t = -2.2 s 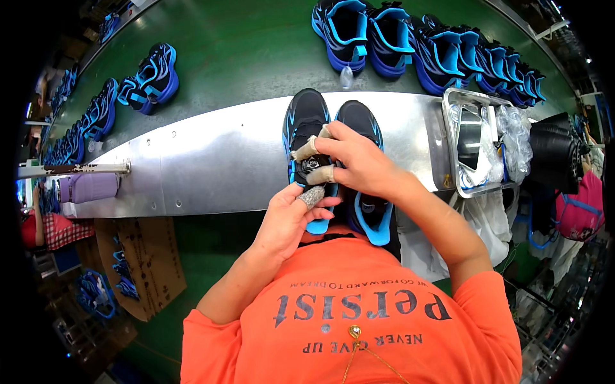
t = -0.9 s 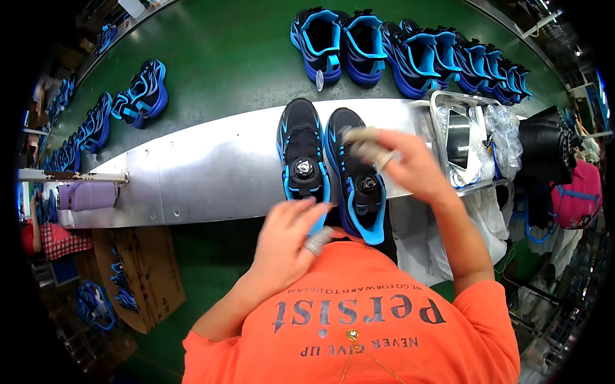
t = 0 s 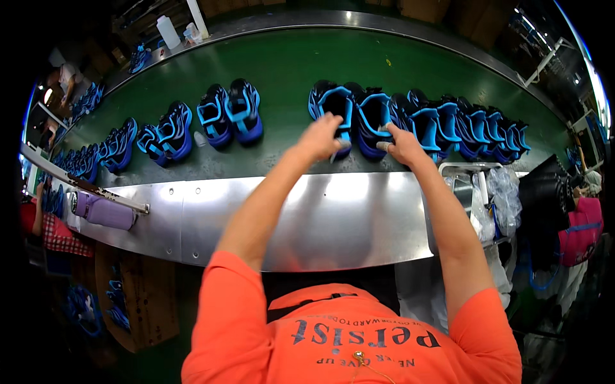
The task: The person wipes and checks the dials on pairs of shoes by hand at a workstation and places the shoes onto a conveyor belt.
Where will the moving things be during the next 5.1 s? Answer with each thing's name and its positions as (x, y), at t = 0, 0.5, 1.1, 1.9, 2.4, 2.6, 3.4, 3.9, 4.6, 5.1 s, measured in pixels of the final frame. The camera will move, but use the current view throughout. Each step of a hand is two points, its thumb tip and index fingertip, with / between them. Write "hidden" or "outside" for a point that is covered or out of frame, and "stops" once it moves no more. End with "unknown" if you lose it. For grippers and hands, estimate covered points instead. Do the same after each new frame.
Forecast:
black and blue dial sneaker: (332, 115) (320, 213) (318, 224) (323, 234) (331, 238) (330, 238) (334, 220) (334, 215) stops
black and blue dial sneaker: (373, 120) (365, 217) (367, 226) (372, 239) (379, 242) (379, 241) (376, 220) (377, 216) stops
left hand: (339, 136)/(335, 120) (322, 283)/(317, 263) (324, 256)/(332, 248) (344, 251)/(338, 238) (346, 257)/(353, 247) (344, 256)/(353, 244) (341, 237)/(347, 218) (335, 234)/(346, 223) (335, 233)/(346, 215) (339, 230)/(343, 210)
right hand: (378, 145)/(382, 128) (376, 285)/(370, 266) (375, 251)/(367, 232) (387, 257)/(373, 243) (386, 265)/(378, 252) (389, 258)/(382, 240) (383, 240)/(380, 220) (372, 242)/(374, 231) (383, 234)/(381, 217) (382, 238)/(378, 219)

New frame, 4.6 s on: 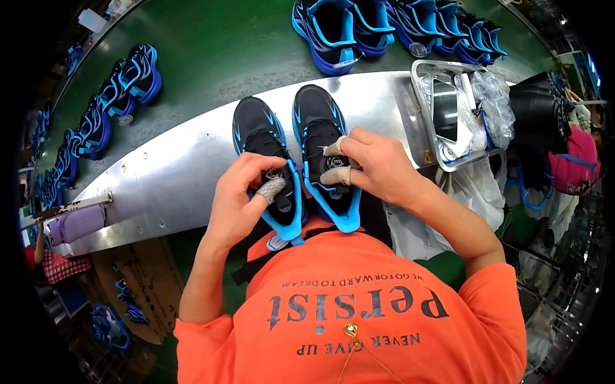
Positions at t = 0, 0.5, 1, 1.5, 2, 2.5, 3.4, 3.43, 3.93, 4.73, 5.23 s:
black and blue dial sneaker: (267, 163) (267, 163) (266, 164) (266, 166) (265, 171) (262, 186) (273, 165) (274, 162) (280, 152) (154, 62) (154, 62)
black and blue dial sneaker: (325, 154) (325, 152) (324, 155) (323, 155) (323, 160) (322, 173) (333, 150) (333, 150) (340, 150) (199, 30) (199, 30)
black and blue dial sneaker: (325, 35) (325, 35) (325, 35) (325, 35) (325, 35) (325, 35) (325, 35) (325, 35) (325, 35) (277, 31) (314, 135)
black and blue dial sneaker: (370, 25) (370, 25) (370, 25) (370, 25) (370, 25) (370, 25) (370, 25) (370, 25) (370, 25) (322, 19) (378, 123)
left hand: (271, 190)/(278, 163) (276, 184)/(275, 157) (268, 190)/(273, 163) (272, 188)/(270, 159) (274, 201)/(278, 174) (266, 209)/(274, 190) (281, 211)/(294, 200) (282, 211)/(294, 199) (338, 205)/(332, 191) (301, 71)/(287, 61) (307, 227)/(290, 196)
right hand: (335, 178)/(329, 155) (333, 184)/(324, 160) (331, 186)/(332, 159) (331, 182)/(329, 157) (329, 174)/(317, 153) (307, 174)/(292, 164) (278, 186)/(276, 166) (280, 182)/(277, 164) (347, 172)/(335, 145) (326, 53)/(330, 39) (384, 208)/(373, 172)

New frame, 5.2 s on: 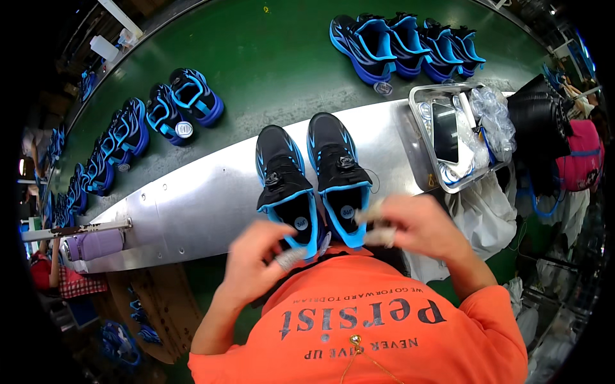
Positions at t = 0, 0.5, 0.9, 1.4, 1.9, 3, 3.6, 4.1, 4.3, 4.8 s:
black and blue dial sneaker: (287, 190) (301, 180) (322, 175) (307, 176) (302, 177) (288, 183) (219, 214) (226, 207) (228, 209) (227, 213)
black and blue dial sneaker: (338, 178) (359, 169) (366, 165) (355, 169) (351, 169) (332, 170) (265, 207) stops
left hand: (303, 261)/(288, 233) (305, 216)/(315, 194) (338, 202)/(347, 182) (307, 208)/(324, 174) (307, 194)/(315, 178) (314, 210)/(314, 187) (203, 240)/(201, 222) (213, 238)/(211, 216) (206, 235)/(207, 215) (208, 241)/(204, 221)
right hand: (372, 243)/(360, 211) (362, 202)/(355, 187) (375, 200)/(375, 189) (368, 200)/(361, 174) (368, 194)/(357, 184) (359, 204)/(355, 180) (239, 244)/(230, 226) (245, 235)/(237, 218) (244, 242)/(237, 224) (239, 247)/(226, 227)

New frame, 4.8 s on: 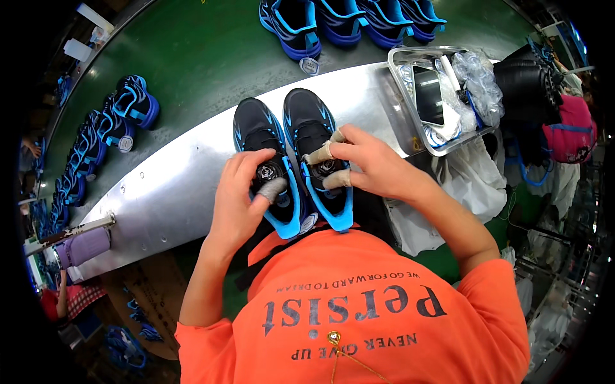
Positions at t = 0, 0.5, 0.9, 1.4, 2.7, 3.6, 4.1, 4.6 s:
black and blue dial sneaker: (266, 165) (253, 176) (253, 179) (271, 164) (168, 60) stops
black and blue dial sneaker: (317, 156) (299, 171) (296, 173) (220, 34) stops
black and blue dial sneaker: (291, 27) (291, 27) (291, 27) (291, 27) (298, 3) (345, 165) (357, 160) (359, 159)
black and blue dial sneaker: (339, 20) (339, 20) (339, 20) (339, 20) (350, 0) (397, 151) (408, 156) (409, 158)
left hand: (275, 186)/(272, 157) (241, 204)/(249, 178) (244, 207)/(246, 181) (281, 236)/(289, 215) (336, 37)/(324, 20) (349, 192)/(368, 159) (356, 191)/(369, 164) (359, 176)/(372, 152)
right hand: (331, 185)/(314, 158) (300, 186)/(283, 165) (282, 188)/(270, 170) (279, 178)/(265, 158) (366, 24)/(367, 5) (405, 170)/(394, 140) (426, 180)/(414, 161) (418, 181)/(409, 162)

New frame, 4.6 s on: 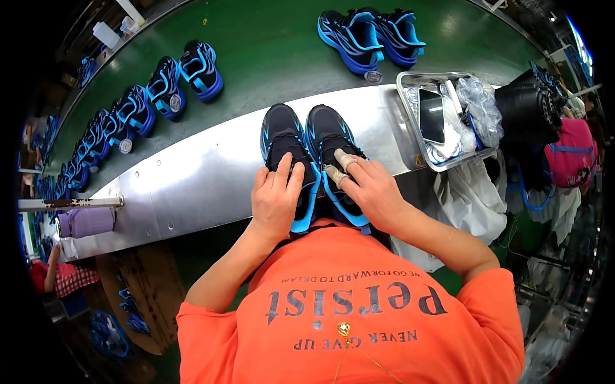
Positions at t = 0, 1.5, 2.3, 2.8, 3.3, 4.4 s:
black and blue dial sneaker: (289, 166) (293, 162) (291, 161) (291, 159) stops
black and blue dial sneaker: (336, 165) (342, 162) (340, 160) (342, 158) (344, 156) (347, 154)
left hand: (291, 181)/(299, 160) (290, 178)/(301, 154) (291, 175)/(305, 152) (292, 165)/(300, 143) (296, 159)/(302, 137) (297, 161)/(309, 136)
right hand: (348, 187)/(336, 168) (358, 177)/(350, 158) (354, 173)/(350, 152) (356, 170)/(354, 151) (364, 173)/(356, 153) (362, 164)/(364, 144)

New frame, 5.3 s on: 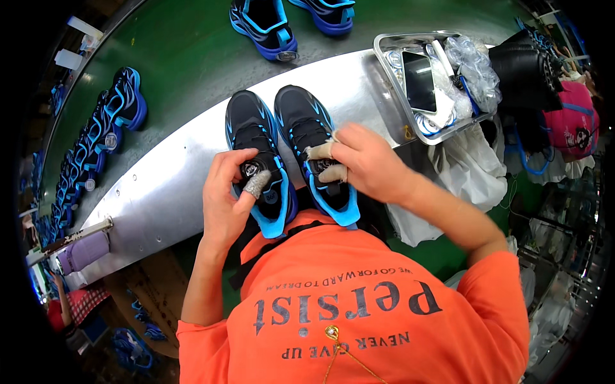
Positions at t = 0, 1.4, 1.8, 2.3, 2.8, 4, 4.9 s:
black and blue dial sneaker: (258, 161) (235, 179) (233, 173) (236, 164) (236, 182) (244, 176) (279, 159)
black and blue dial sneaker: (315, 154) (296, 168) (305, 165) (309, 159) (309, 159) (309, 159) (338, 151)
left hand: (249, 184)/(254, 157) (242, 216)/(263, 192) (253, 180)/(264, 157) (255, 201)/(271, 190) (251, 215)/(264, 200) (261, 208)/(274, 197) (348, 213)/(350, 191)
right hand: (325, 177)/(321, 155) (284, 180)/(276, 171) (272, 146)/(274, 141) (254, 180)/(231, 168) (247, 194)/(237, 180) (256, 194)/(244, 175) (352, 175)/(344, 155)

